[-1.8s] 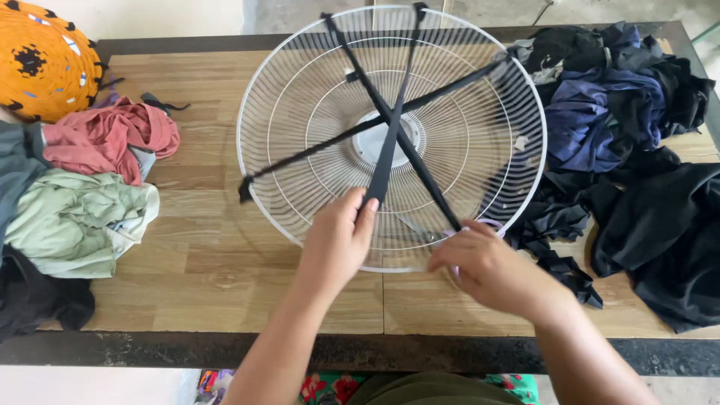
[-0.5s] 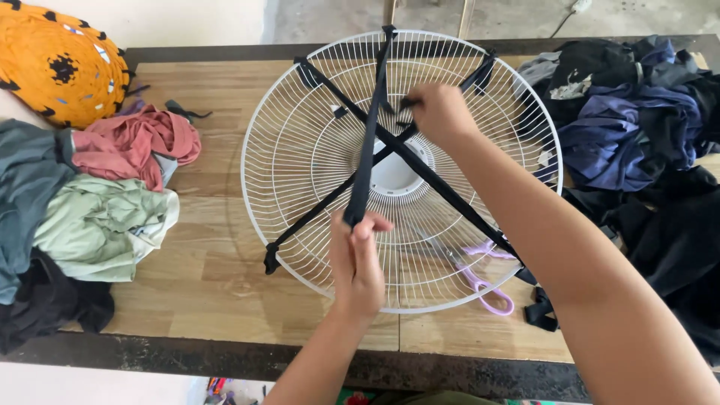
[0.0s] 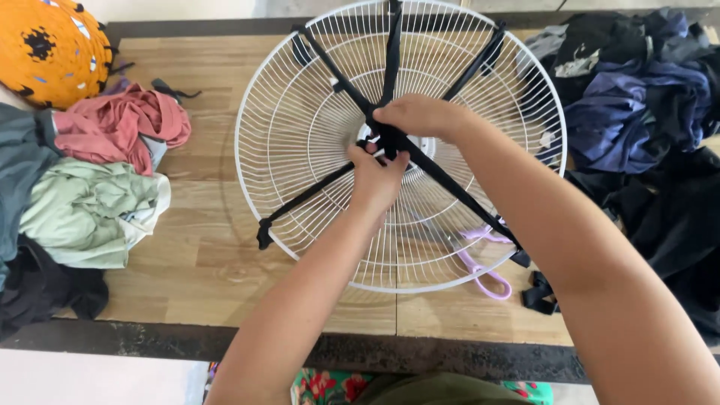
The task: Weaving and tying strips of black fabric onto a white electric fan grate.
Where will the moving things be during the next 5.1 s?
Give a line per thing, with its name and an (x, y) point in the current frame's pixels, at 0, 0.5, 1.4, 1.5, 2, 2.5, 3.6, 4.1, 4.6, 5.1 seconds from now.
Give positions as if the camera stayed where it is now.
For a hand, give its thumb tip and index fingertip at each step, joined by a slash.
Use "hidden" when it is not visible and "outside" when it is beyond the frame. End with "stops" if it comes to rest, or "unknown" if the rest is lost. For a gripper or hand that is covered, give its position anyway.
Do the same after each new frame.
black fabric strip: (387, 118) (392, 144) (401, 146) (403, 145) (405, 144) (405, 147) (400, 148) (394, 151) (386, 143) (389, 155)
left hand: (404, 152)/(376, 148) (406, 269)/(403, 258) (422, 301)/(403, 310) (397, 261)/(379, 285) (409, 141)/(421, 151) (422, 202)/(405, 158) (410, 278)/(422, 267) (422, 278)/(427, 273) (424, 280)/(425, 263) (435, 311)/(447, 302)
right hand: (377, 114)/(382, 126) (421, 302)/(415, 272) (430, 243)/(430, 260) (429, 258)/(439, 271) (419, 284)/(442, 292) (432, 295)/(447, 296) (423, 292)/(438, 293) (440, 241)/(446, 239) (455, 250)/(456, 240) (460, 261)/(466, 266)

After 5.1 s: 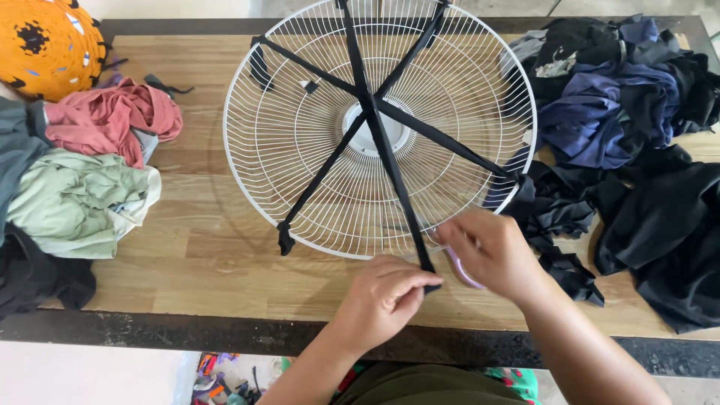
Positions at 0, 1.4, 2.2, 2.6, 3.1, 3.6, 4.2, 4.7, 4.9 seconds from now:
black fabric strip: (380, 137) (389, 117) (385, 121) (384, 126) (388, 127) (381, 124) (401, 132) (389, 140) (397, 139)
left hand: (422, 287)/(433, 277) (372, 124)/(370, 121) (409, 185)/(424, 182) (413, 208)/(426, 223) (399, 211)/(381, 215) (409, 236)/(397, 238) (409, 246)/(395, 267) (393, 265)/(402, 256) (392, 270)/(412, 255)
right hand: (446, 241)/(452, 247) (424, 229)/(416, 219) (415, 230)/(404, 221) (412, 168)/(393, 184) (414, 192)/(401, 197) (416, 193)/(400, 197) (435, 205)/(419, 219) (421, 275)/(413, 291) (434, 269)/(424, 275)

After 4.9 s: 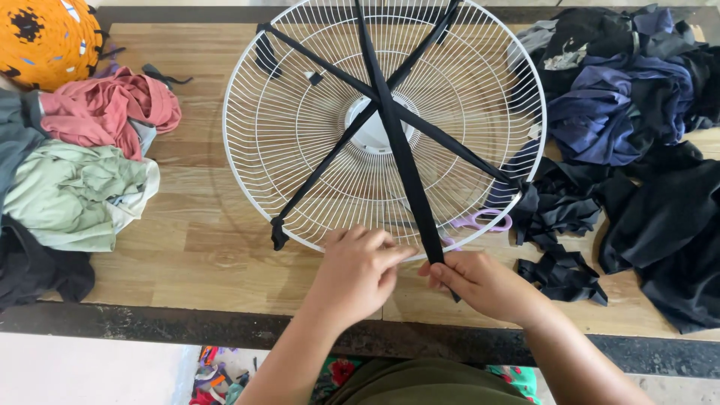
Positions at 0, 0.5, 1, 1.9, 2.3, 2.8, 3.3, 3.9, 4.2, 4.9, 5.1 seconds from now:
black fabric strip: (396, 135) (389, 135) (389, 137) (385, 130) (388, 128) (383, 127) (398, 124) (389, 119) (396, 120) (389, 125) (387, 122)
left hand: (391, 270)/(411, 254) (396, 274)/(404, 252) (406, 269)/(404, 258) (392, 266)/(382, 252) (392, 267)/(388, 255) (380, 245)/(377, 205) (424, 263)/(429, 250) (429, 256)/(428, 252) (430, 255)/(425, 246) (415, 263)/(415, 253) (407, 258)/(409, 252)
right hand: (434, 269)/(423, 274) (412, 281)/(424, 289) (407, 277)/(418, 287) (400, 255)/(396, 249) (415, 258)/(415, 250) (422, 288)/(416, 279) (453, 238)/(440, 224) (437, 238)/(441, 234) (463, 246)/(453, 253) (431, 274)/(436, 267) (442, 222)/(440, 211)

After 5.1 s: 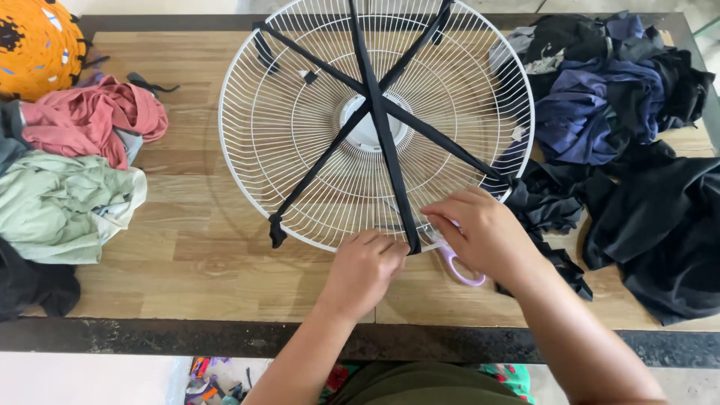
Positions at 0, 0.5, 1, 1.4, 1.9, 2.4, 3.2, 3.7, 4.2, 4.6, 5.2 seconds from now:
white round fan grate: (376, 120) (386, 124) (387, 123) (390, 124) (387, 122) (386, 122) (388, 120) (388, 120) (388, 120) (381, 123) (383, 108)
black fabric strip: (381, 124) (383, 124) (384, 124) (383, 126) (392, 121) (384, 118) (385, 120) (383, 117) (386, 120) (389, 78) (389, 78)
left hand: (402, 257)/(404, 251) (393, 258)/(390, 245) (407, 260)/(392, 238) (399, 243)/(389, 242) (386, 244)/(382, 246) (385, 244)/(392, 236) (395, 244)/(376, 223) (398, 240)/(380, 224) (403, 210)/(387, 168) (387, 214)/(378, 204) (343, 242)/(360, 211)
right hand: (436, 221)/(434, 210) (405, 247)/(405, 244) (417, 228)/(408, 239) (440, 244)/(430, 243) (379, 202)/(374, 200) (399, 255)/(407, 248) (408, 253)/(409, 240) (428, 240)/(423, 236) (411, 277)/(415, 271) (413, 302)/(422, 282) (456, 258)/(454, 249)

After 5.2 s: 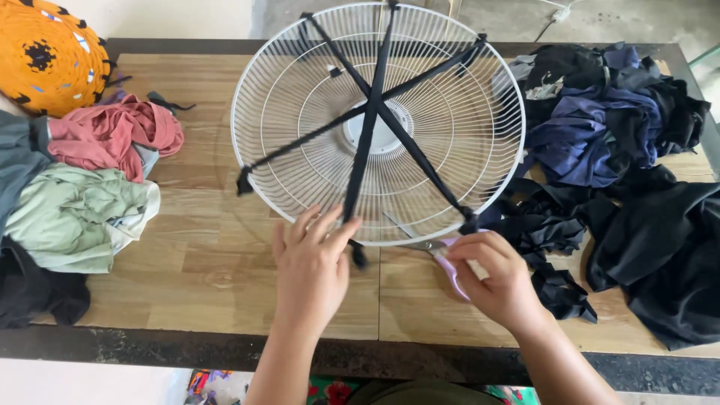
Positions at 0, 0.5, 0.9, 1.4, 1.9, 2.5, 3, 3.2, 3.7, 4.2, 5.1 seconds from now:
white round fan grate: (378, 124) (374, 124) (396, 118) stops
long black fabric strip: hidden hidden hidden hidden (508, 224) (423, 227) (418, 219) (411, 239) (396, 219) (415, 212) (381, 282)
left hand: (341, 251)/(357, 222) (449, 276)/(445, 227) (363, 241)/(370, 234) (341, 241)/(354, 247) (413, 282)/(429, 277) (406, 235)/(407, 231) (238, 216)/(229, 213) (395, 240)/(373, 200) (267, 224)/(282, 233) (350, 247)/(351, 248) (402, 287)/(404, 270)
right hand: (450, 268)/(448, 259) (457, 255)/(452, 240) (494, 234)/(496, 211) (514, 230)/(509, 212) (505, 234)/(501, 213) (426, 215)/(420, 201) (506, 191)/(494, 175) (451, 245)/(426, 222) (528, 202)/(510, 180) (481, 206)/(469, 185) (420, 283)/(408, 292)

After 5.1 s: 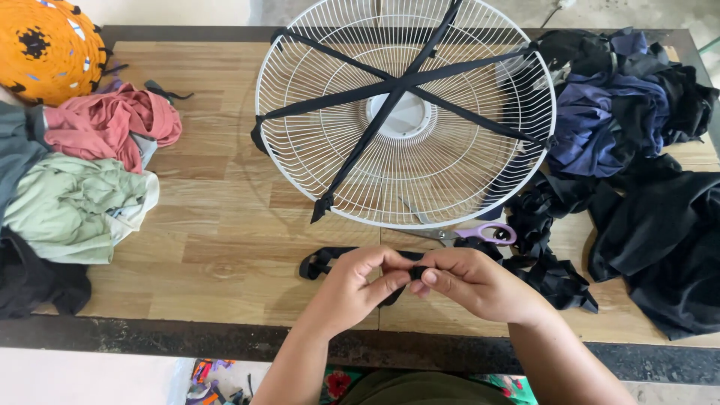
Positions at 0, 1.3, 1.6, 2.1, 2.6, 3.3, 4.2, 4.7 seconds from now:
long black fabric strip: (388, 276) (382, 262) (383, 266) (365, 253) (368, 255) (367, 255) (398, 265) (444, 193)
small bunch of black fabric strips: (551, 278) (551, 278) (551, 278) (529, 246) (560, 273) stops
left hand: (409, 281)/(412, 264) (307, 227)/(312, 222) (325, 234)/(327, 227) (430, 260)/(422, 253) (430, 287)/(430, 274) (416, 277)/(418, 266) (392, 248)/(399, 244) (326, 253)/(342, 256)
right hand: (429, 277)/(415, 286) (454, 252)/(451, 225) (442, 295)/(442, 273) (554, 215)/(555, 195) (481, 228)/(477, 210) (441, 256)/(430, 235) (403, 268)/(393, 226) (579, 142)/(567, 146)

